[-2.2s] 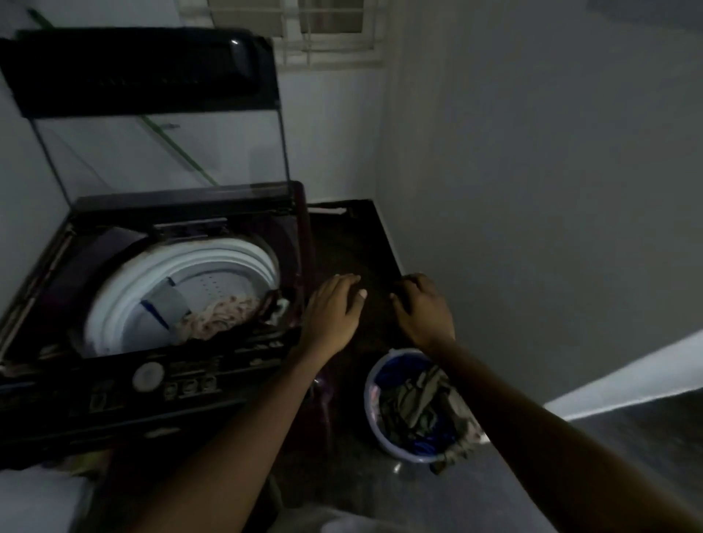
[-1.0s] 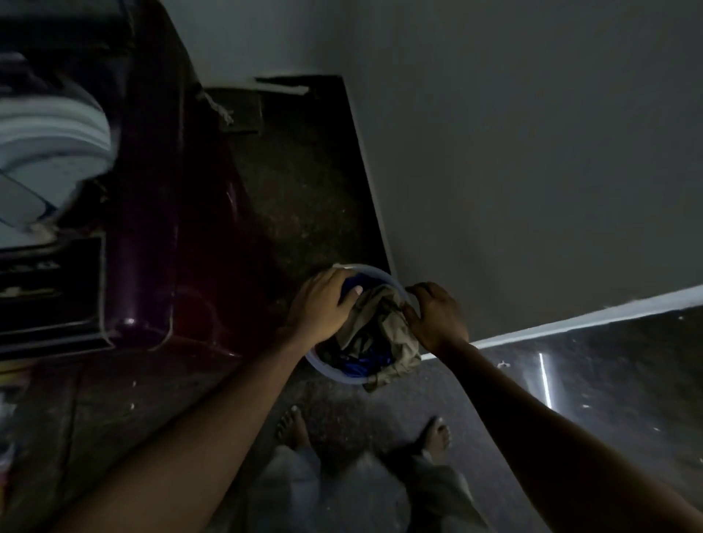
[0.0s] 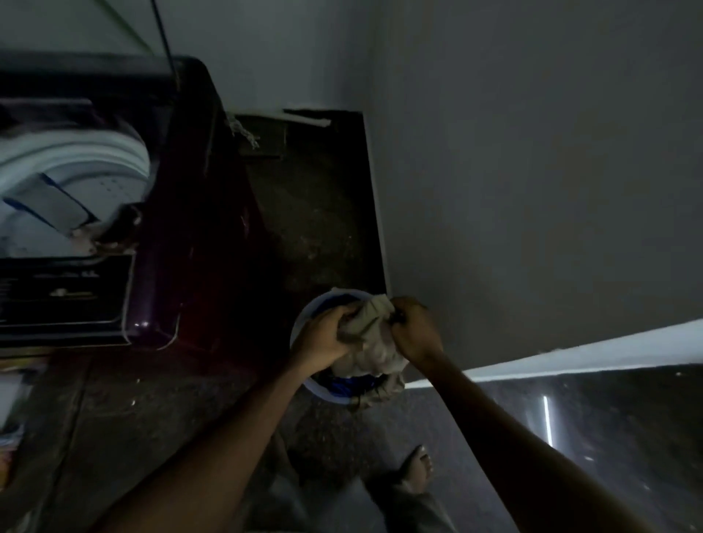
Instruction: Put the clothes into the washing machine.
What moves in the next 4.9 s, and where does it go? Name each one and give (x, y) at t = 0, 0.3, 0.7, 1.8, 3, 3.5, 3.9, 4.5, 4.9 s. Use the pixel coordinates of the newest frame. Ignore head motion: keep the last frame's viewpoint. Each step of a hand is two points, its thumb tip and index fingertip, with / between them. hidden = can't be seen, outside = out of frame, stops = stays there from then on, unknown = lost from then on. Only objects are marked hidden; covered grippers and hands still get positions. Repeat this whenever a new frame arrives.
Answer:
beige cloth: (370, 339) (365, 289) (364, 226) (357, 186) (301, 137) (213, 120) (164, 119) (70, 136) (88, 178)
left hand: (360, 338)/(354, 308) (369, 279)/(361, 259) (363, 175)/(379, 152) (357, 214)/(326, 171) (243, 21)/(305, 55) (111, 13)/(186, 37) (48, 19)/(114, 38) outside outside/(9, 106)
right hand: (392, 318)/(385, 309) (379, 246)/(372, 256) (375, 277)/(377, 210) (364, 48)/(353, 1) (285, 40)/(304, 46) outside/(192, 11) (110, 9)/(133, 7) outside/(21, 46) outside/(33, 113)

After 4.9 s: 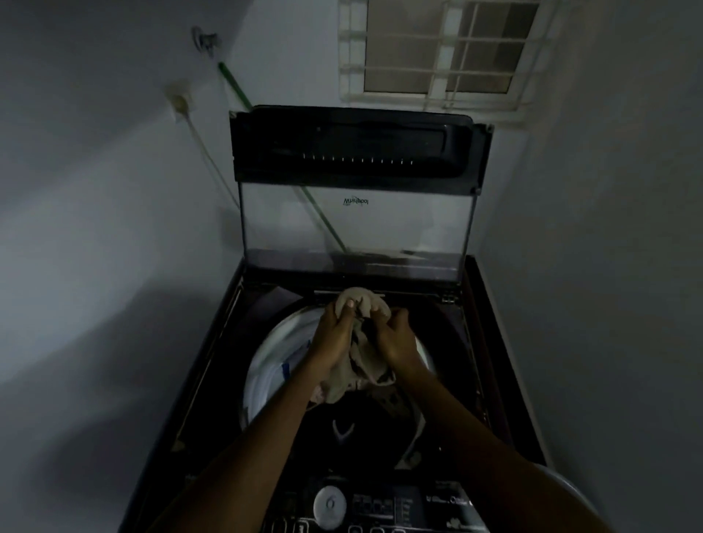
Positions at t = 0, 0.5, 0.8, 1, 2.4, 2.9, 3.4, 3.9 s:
beige cloth: (358, 345) (336, 399) stops
left hand: (354, 301)/(346, 299) (365, 340)/(360, 327) (433, 359)/(429, 341) (526, 398)/(513, 374) (644, 518)/(629, 501) (558, 505)/(537, 475) (611, 485)/(609, 485) outside
right hand: (374, 309)/(382, 314) (414, 356)/(409, 351) (486, 363)/(482, 367) (566, 408)/(556, 404) (690, 531)/(676, 525) (569, 506)/(570, 497) (610, 516)/(599, 503) outside

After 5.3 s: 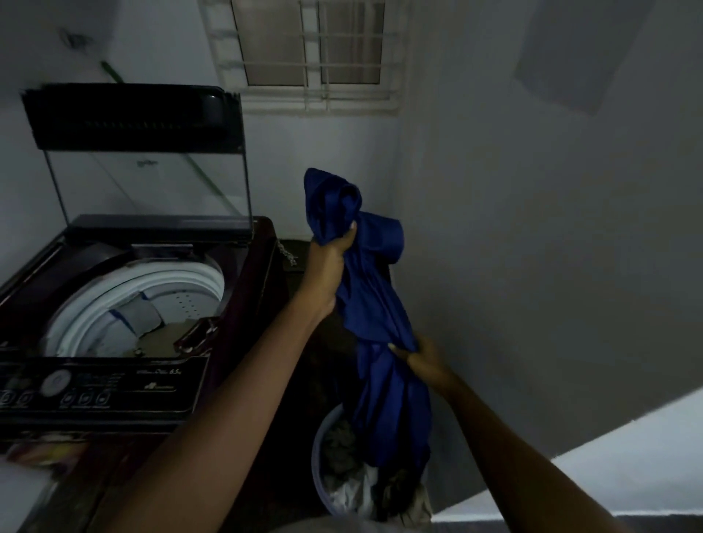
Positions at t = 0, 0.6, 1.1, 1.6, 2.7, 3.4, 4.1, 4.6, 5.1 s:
blue satin garment: (371, 313) (387, 342) (369, 314) (386, 299) (350, 262) (351, 271) (232, 231) (138, 223) (97, 240)
left hand: (357, 226)/(360, 217) (399, 303)/(373, 280) (382, 233)/(376, 227) (343, 274)/(332, 263) (343, 229)/(338, 224) (335, 257)/(329, 233) (216, 196)/(216, 180) (101, 183)/(104, 169) (54, 202)/(64, 190)
right hand: (389, 348)/(389, 334) (386, 253)/(366, 242) (375, 363)/(383, 321) (432, 260)/(427, 268) (359, 324)/(369, 306) (363, 207)/(374, 210) (226, 165)/(251, 156) (99, 151)/(138, 143) (65, 183)/(113, 181)

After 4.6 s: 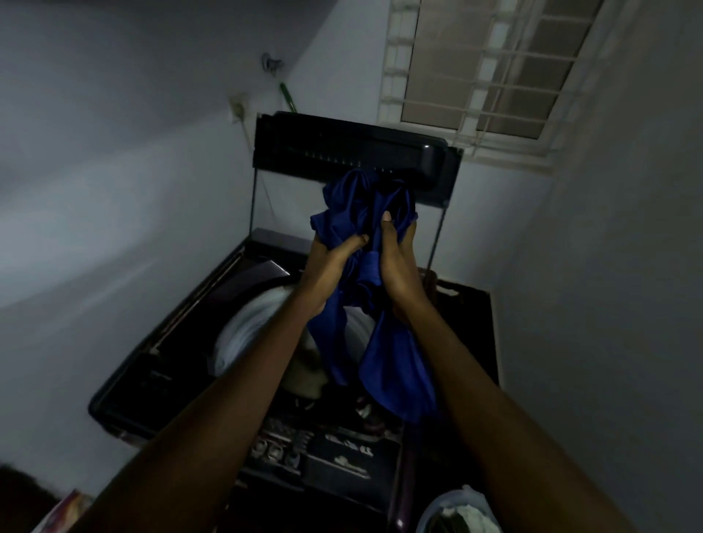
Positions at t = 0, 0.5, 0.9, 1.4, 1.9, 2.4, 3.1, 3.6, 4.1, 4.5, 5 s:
blue satin garment: (368, 280) (298, 275) (307, 304) (299, 385) stops
dark olive green garment: (445, 523) (445, 523) (445, 523) (445, 523) (445, 523) (445, 523) (445, 523) (445, 523) outside outside outside
left hand: (363, 240)/(361, 222) (290, 239)/(295, 225) (303, 285)/(302, 267) (303, 316)/(302, 301) (368, 343)/(372, 328) (516, 480)/(509, 448) outside/(532, 520) outside outside outside/(464, 531) outside/(564, 520)
right hand: (384, 213)/(403, 202) (308, 224)/(339, 225) (314, 266)/(326, 258) (335, 339)/(342, 326) (403, 348)/(410, 335) (545, 479)/(545, 450) outside outside outside outside (631, 517)/(632, 524)

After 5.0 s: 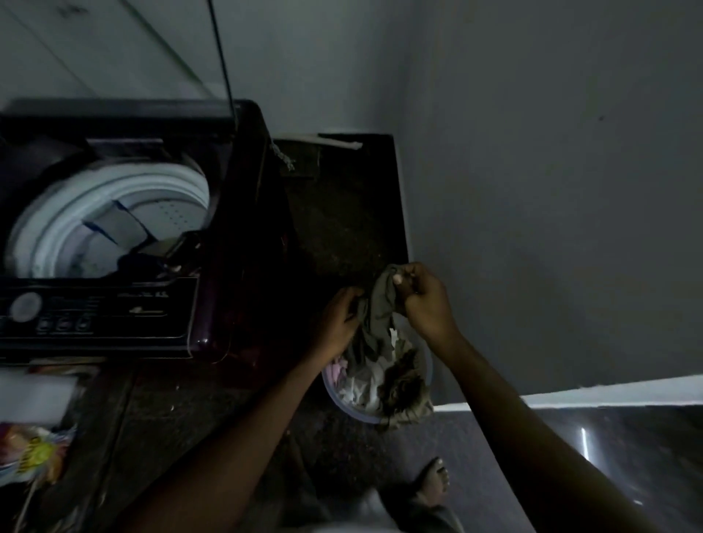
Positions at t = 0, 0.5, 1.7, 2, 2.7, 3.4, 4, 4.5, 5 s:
dark olive green garment: (377, 313) (391, 290) (387, 210) (362, 245) (326, 192) (254, 138) (168, 187) (166, 245) (166, 245)
left hand: (367, 311)/(368, 298) (383, 234)/(404, 210) (360, 257)/(362, 239) (339, 198)/(352, 188) (269, 134)/(302, 140) (144, 73)/(200, 88) (54, 143)/(92, 146) (47, 146)/(88, 168) (100, 168)/(123, 192)
right hand: (397, 275)/(394, 279) (419, 260)/(425, 224) (432, 142)/(419, 116) (415, 260)/(410, 249) (301, 173)/(313, 149) (208, 98)/(225, 85) (81, 150)/(89, 141) (124, 179)/(158, 181) (169, 197)/(195, 190)

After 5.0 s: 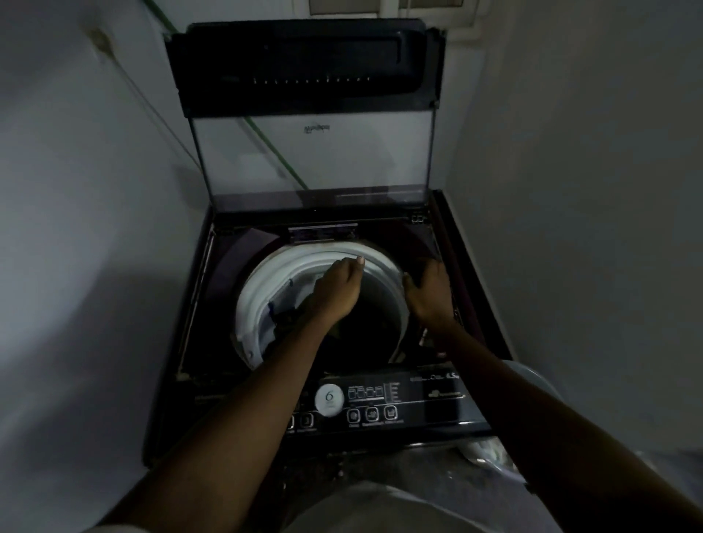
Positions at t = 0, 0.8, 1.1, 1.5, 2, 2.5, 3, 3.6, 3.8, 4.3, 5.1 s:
khaki brown garment: (550, 440) (550, 440) (550, 440) (550, 440) (550, 440) (548, 438) (619, 429) (665, 389) (684, 388) (679, 366) (655, 338)
left hand: (360, 257)/(361, 275) (609, 370)/(595, 367) (617, 388)/(605, 382) (620, 396)/(608, 393) (589, 428)/(579, 423) (539, 447)/(536, 443) (633, 444)/(595, 404) (674, 387)/(657, 376) outside/(694, 345) outside/(670, 305) (678, 303)/(685, 293)
right hand: (406, 276)/(420, 267) (662, 383)/(655, 365) (670, 400)/(664, 385) (662, 396)/(654, 383) (611, 419)/(602, 409) (562, 443)/(569, 441) (647, 415)/(635, 408) outside outside outside outside/(700, 309)

